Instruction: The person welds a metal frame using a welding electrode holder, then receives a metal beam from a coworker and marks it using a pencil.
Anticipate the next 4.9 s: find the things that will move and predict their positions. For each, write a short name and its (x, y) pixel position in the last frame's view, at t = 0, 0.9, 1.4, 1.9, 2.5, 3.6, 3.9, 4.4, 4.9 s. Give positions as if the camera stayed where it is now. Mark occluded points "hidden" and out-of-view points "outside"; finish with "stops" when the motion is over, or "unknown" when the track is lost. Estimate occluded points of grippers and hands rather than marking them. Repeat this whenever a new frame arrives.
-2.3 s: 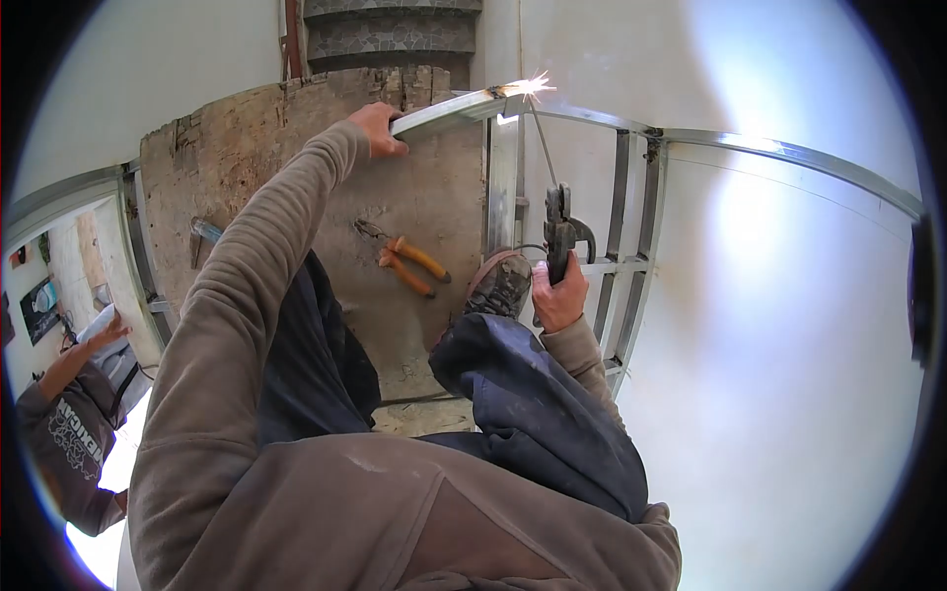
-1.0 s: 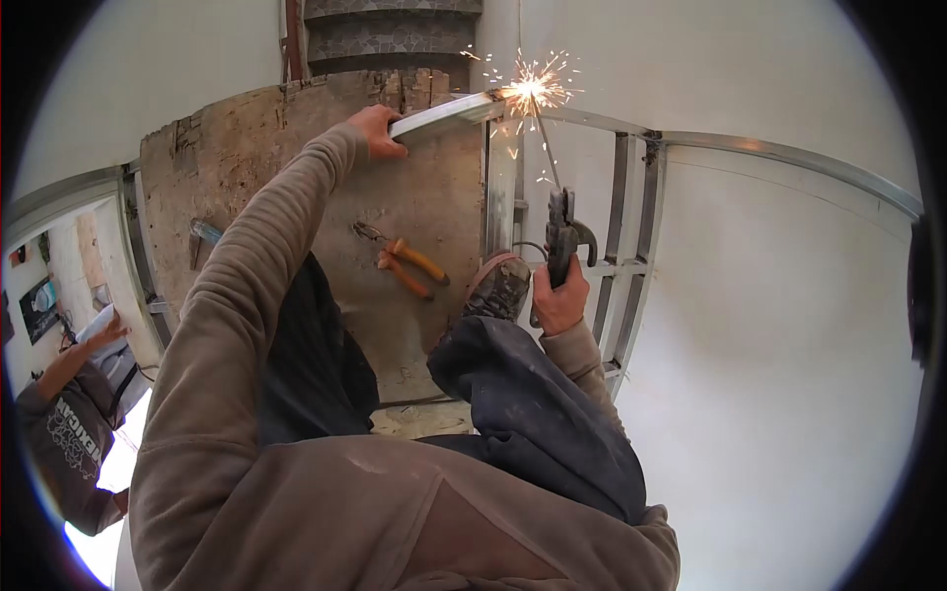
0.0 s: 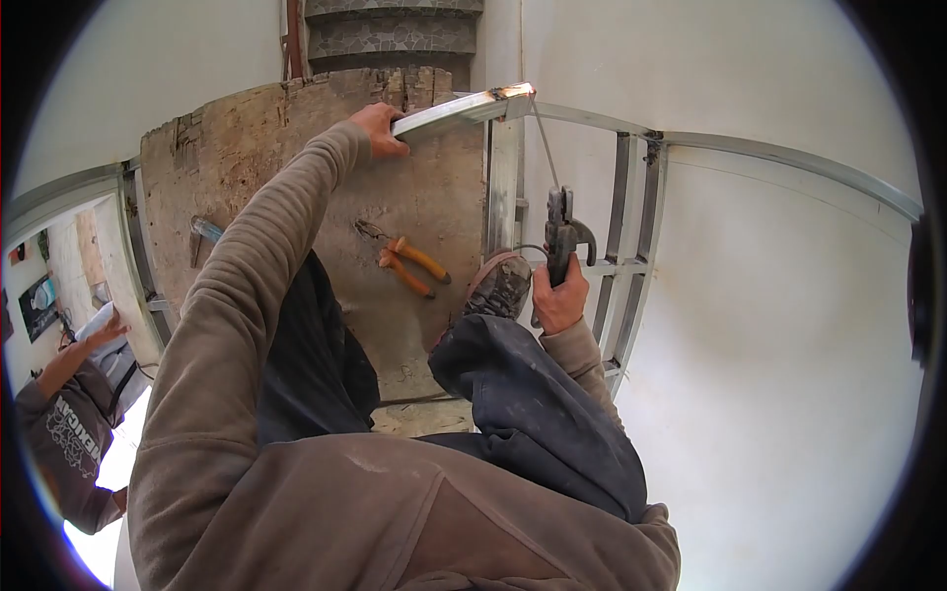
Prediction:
black welding electrode holder with rod: (562, 238) (563, 236) (560, 237) (561, 235) (562, 236) (564, 234) (587, 235) (557, 235) (555, 232)

